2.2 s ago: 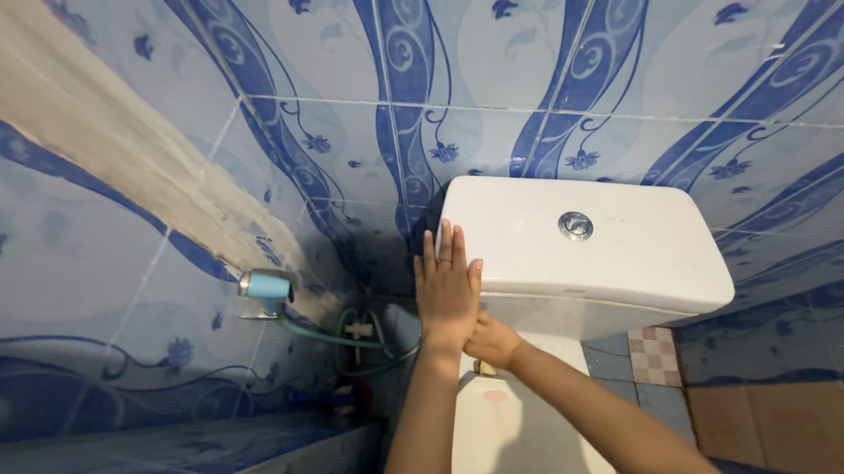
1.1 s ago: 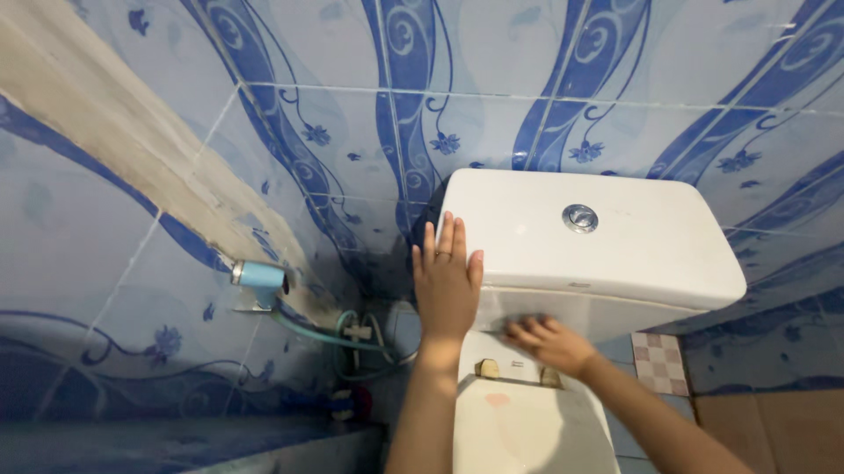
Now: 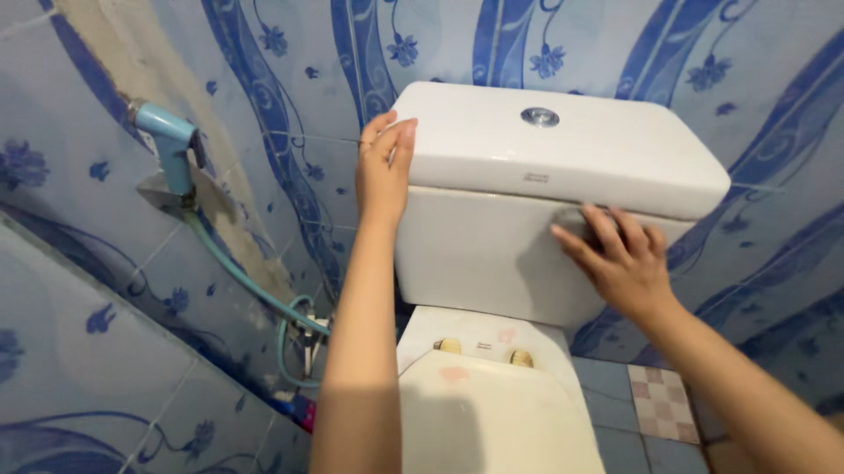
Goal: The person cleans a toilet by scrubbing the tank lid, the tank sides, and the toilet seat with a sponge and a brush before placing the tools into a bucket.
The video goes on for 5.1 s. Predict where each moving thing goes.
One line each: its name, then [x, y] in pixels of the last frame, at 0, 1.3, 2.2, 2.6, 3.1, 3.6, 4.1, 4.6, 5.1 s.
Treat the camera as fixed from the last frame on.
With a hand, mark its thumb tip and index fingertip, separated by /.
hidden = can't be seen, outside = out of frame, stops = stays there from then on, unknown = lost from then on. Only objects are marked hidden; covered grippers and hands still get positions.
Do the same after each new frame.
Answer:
grey scrub brush: [580, 225] [487, 253] [489, 220] [438, 285] [400, 220] [503, 316] [436, 258] [516, 327] [394, 299]
left hand: [412, 128]/[414, 122] [395, 131]/[406, 127] [416, 291]/[411, 236] [411, 315]/[402, 267] [419, 368]/[391, 335] [418, 366]/[392, 337] [418, 366]/[402, 332] [419, 369]/[403, 335] [417, 370]/[404, 349]
right hand: [572, 249]/[557, 228] [503, 273]/[458, 257] [485, 238]/[449, 223] [451, 299]/[413, 291] [408, 238]/[375, 230] [511, 335]/[478, 324] [449, 278]/[415, 270] [532, 338]/[508, 334] [401, 319]/[390, 314]

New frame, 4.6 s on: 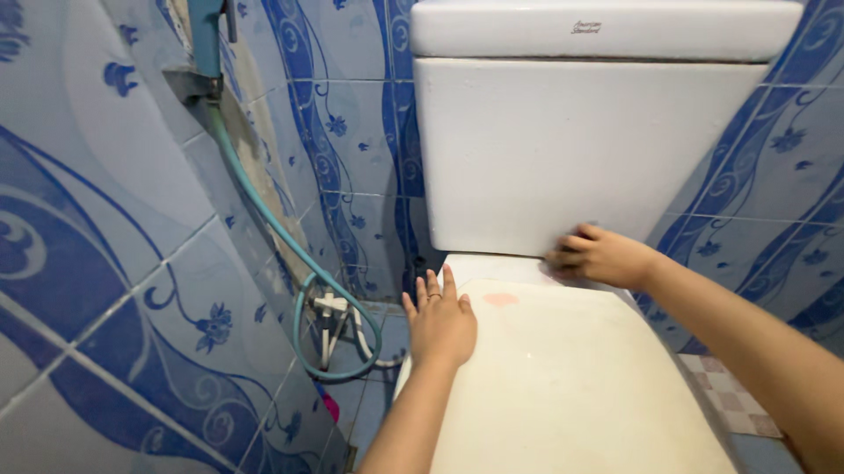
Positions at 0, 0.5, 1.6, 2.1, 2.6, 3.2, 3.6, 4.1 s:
grey scrub brush: [564, 261] [427, 237] [566, 212] [561, 166] [572, 153] [582, 131] [593, 131] [640, 132]
left hand: [464, 296]/[441, 266] [461, 302]/[443, 288] [459, 297]/[441, 290] [457, 296]/[439, 288] [457, 299]/[440, 292] stops
right hand: [585, 268]/[556, 271] [437, 257]/[423, 257] [588, 225]/[540, 224] [570, 188]/[532, 174] [575, 180]/[540, 155] [586, 155]/[554, 131] [585, 159]/[561, 132] [625, 161]/[608, 134]

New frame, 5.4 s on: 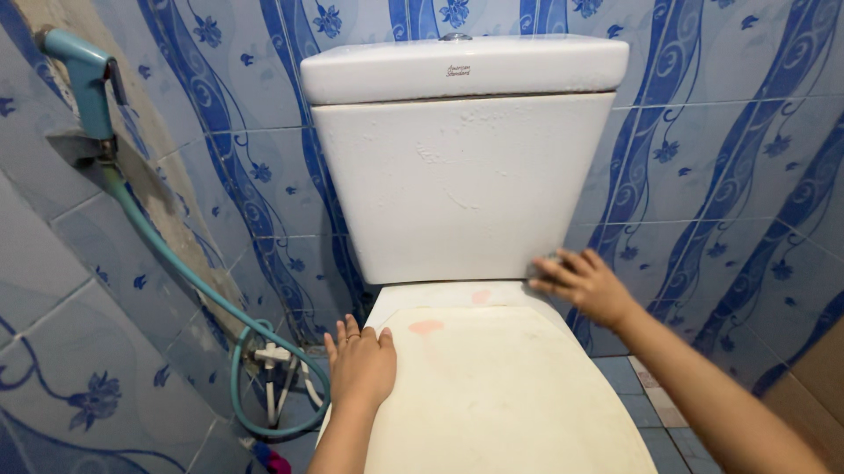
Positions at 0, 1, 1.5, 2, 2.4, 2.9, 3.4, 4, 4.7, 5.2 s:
grey scrub brush: [550, 270] [547, 270] [516, 156] [530, 213] [546, 204] [597, 68] [605, 115] [611, 124] [597, 78] [617, 102]
left hand: [383, 331]/[367, 332] [383, 333]/[363, 333] [389, 284]/[343, 252] [548, 129]/[528, 74] [589, 64]/[562, 10] [595, 73]/[566, 42] [574, 75]/[556, 46] [568, 77]/[566, 41] [589, 60]/[585, 34] [583, 63]/[581, 40]
right hand: [563, 275]/[531, 276] [543, 294]/[521, 286] [527, 179]/[502, 162] [541, 228]/[521, 213] [550, 220]/[537, 210] [596, 77]/[610, 45] [586, 145]/[598, 105] [584, 154]/[600, 120] [576, 105]/[585, 63] [604, 111]/[624, 77]

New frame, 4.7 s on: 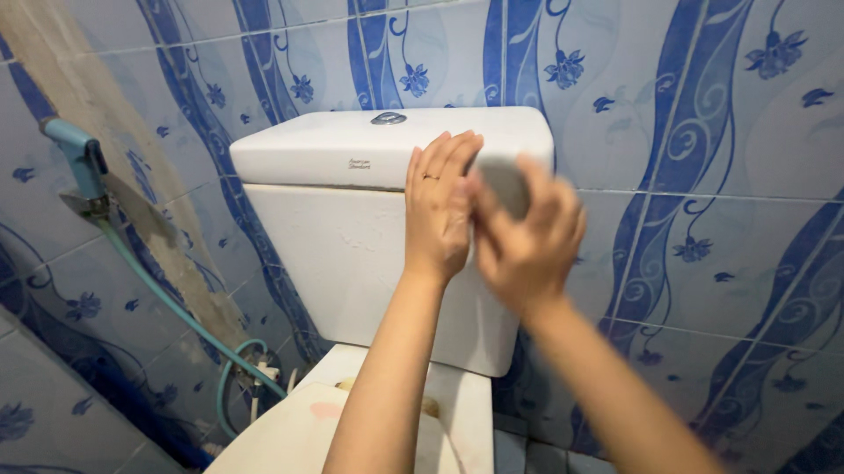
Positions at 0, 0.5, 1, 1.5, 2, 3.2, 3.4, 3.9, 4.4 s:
grey scrub brush: [501, 187] [560, 204] [557, 191] [522, 339] [516, 363] [630, 187] [565, 194] [557, 305] [545, 215]
right hand: [483, 212]/[475, 173] [545, 212]/[568, 176] [557, 199]/[574, 166] [505, 351]/[528, 318] [523, 352]/[532, 339] [606, 203]/[600, 177] [568, 213]/[545, 196] [579, 320]/[542, 307] [549, 221]/[555, 199]

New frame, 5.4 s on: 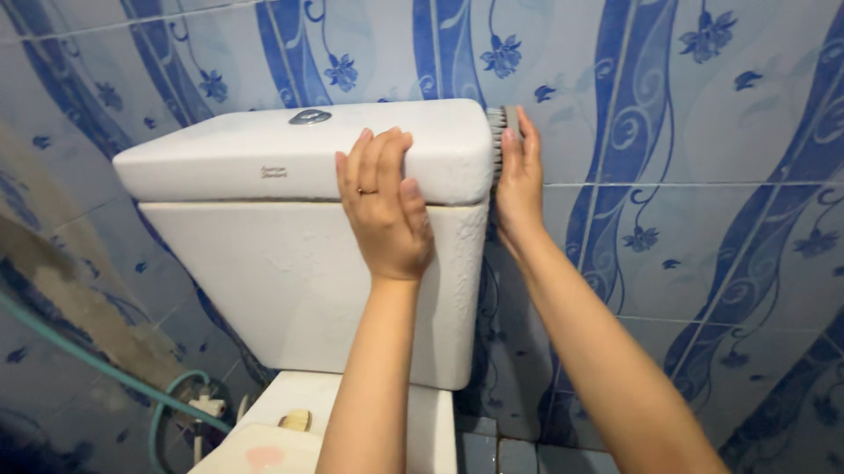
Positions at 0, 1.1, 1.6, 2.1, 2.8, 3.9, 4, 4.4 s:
grey scrub brush: [502, 138] [460, 121] [160, 201] [400, 209] [73, 161] [165, 130] [195, 116] [208, 113]
left hand: [411, 176]/[406, 137] [406, 233]/[381, 167] [192, 392]/[167, 360] [260, 421]/[241, 383] [136, 410]/[172, 389] [183, 139]/[172, 101] [211, 125]/[197, 97] [220, 119]/[215, 96]
right hand: [509, 129]/[514, 106] [458, 170]/[433, 114] [184, 232]/[122, 200] [426, 253]/[354, 222] [74, 193]/[57, 161] [233, 135]/[274, 107] [229, 131]/[271, 108] [227, 129]/[273, 114]

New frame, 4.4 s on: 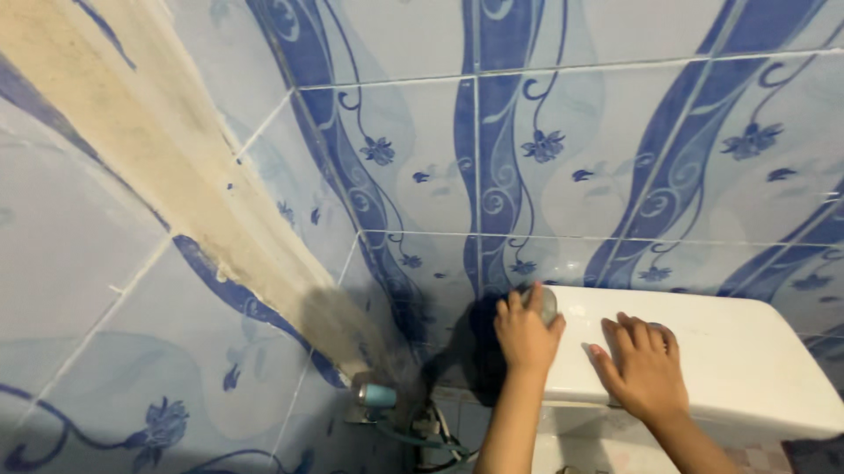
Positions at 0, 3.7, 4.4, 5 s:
grey scrub brush: [541, 305] [515, 377] [512, 381] [516, 444]
left hand: [562, 318]/[536, 284] [516, 377]/[514, 364] [518, 383]/[503, 364] [508, 427]/[512, 429]
right hand: [597, 350]/[611, 320] [620, 351]/[628, 334] [621, 357]/[629, 338] [607, 344]/[619, 325]

